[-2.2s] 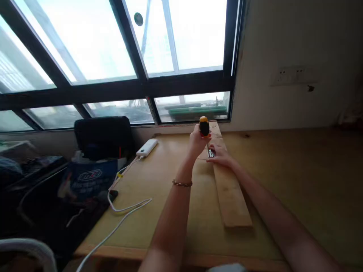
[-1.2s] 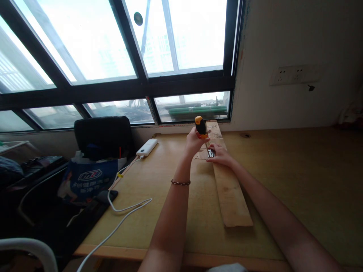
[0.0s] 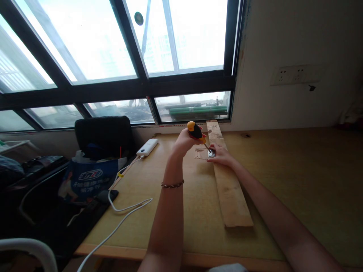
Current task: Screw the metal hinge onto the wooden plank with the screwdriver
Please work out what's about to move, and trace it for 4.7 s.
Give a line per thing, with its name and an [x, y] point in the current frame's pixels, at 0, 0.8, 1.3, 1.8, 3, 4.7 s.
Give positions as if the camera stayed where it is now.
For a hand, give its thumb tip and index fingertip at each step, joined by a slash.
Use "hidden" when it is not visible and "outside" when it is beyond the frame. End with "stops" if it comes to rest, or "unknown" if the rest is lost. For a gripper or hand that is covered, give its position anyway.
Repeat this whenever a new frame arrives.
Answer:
left hand: [205, 143]/[203, 130] [203, 138]/[200, 127] [204, 138]/[201, 128] [211, 140]/[207, 131] [213, 143]/[210, 135] [209, 137]/[200, 131]
right hand: [208, 161]/[208, 147] [209, 162]/[208, 148] [210, 161]/[210, 145] [215, 156]/[215, 145] stops

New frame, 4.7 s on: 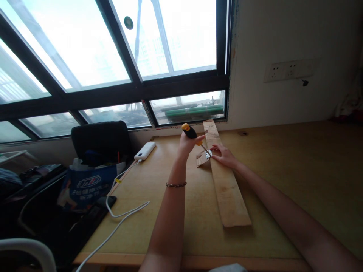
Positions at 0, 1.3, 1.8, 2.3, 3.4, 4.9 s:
left hand: [204, 138]/[194, 132] [206, 139]/[202, 132] [207, 138]/[202, 132] [209, 138]/[203, 132] [210, 138]/[205, 132] [207, 139]/[198, 130]

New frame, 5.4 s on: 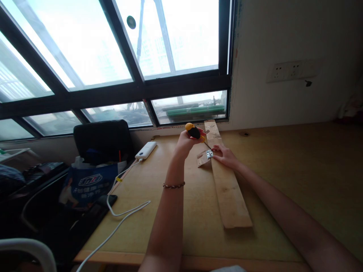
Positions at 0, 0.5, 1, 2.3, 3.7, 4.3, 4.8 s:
left hand: [205, 140]/[203, 132] [207, 142]/[205, 136] [210, 143]/[207, 136] [212, 143]/[206, 130] [206, 136]/[200, 125] [204, 135]/[197, 126] [208, 137]/[202, 130]

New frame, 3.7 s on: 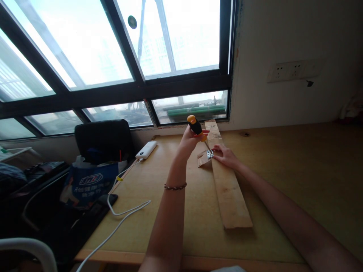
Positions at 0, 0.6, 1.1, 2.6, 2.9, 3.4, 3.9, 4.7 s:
yellow and black screwdriver: [200, 132] [197, 132] [201, 133] [214, 134] [223, 166] [227, 197] [273, 166] [274, 171]
left hand: [207, 136]/[201, 125] [205, 135]/[198, 126] [209, 137]/[203, 130] [220, 142]/[223, 132] [223, 167]/[231, 158] [223, 189]/[228, 177] [214, 178]/[215, 175] [201, 168]/[202, 168]
right hand: [213, 157]/[213, 147] [215, 156]/[213, 147] [216, 156]/[213, 147] [216, 155]/[214, 147] [227, 156]/[218, 158] [226, 192]/[220, 180] [268, 167]/[269, 164] [275, 175]/[275, 174]

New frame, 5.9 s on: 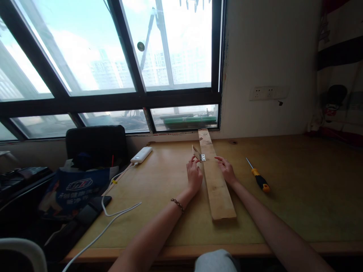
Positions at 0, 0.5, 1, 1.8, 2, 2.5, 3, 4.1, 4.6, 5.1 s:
small wooden piece with metal hinge: [197, 154] [204, 157] [209, 156] [208, 156] [209, 156] [209, 154] [202, 156] [195, 160] stops
left hand: [200, 168]/[201, 161] [206, 170]/[208, 163] [205, 168]/[207, 164] [205, 169]/[207, 165] [205, 168]/[207, 166] [209, 171]/[210, 164] [209, 169]/[206, 158] [199, 165]/[201, 162] [198, 166]/[200, 163] [208, 173]/[208, 170]
right hand: [219, 162]/[215, 158] [223, 160]/[222, 156] [222, 161]/[220, 156] [220, 163]/[219, 157] [219, 163]/[219, 157] [223, 160]/[219, 155] [219, 160]/[218, 151] [220, 161]/[220, 155] [220, 162]/[221, 155] [219, 165]/[216, 167]

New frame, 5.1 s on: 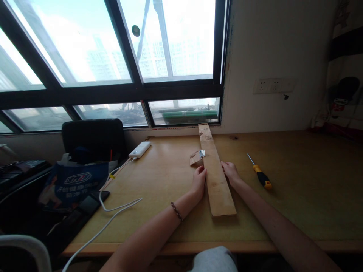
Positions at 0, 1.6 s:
long wooden plank: [214, 168] [250, 154]
small wooden piece with metal hinge: [196, 158] [226, 142]
left hand: [208, 170]/[208, 167] [248, 169]/[244, 155]
right hand: [220, 162]/[217, 163] [264, 155]/[259, 160]

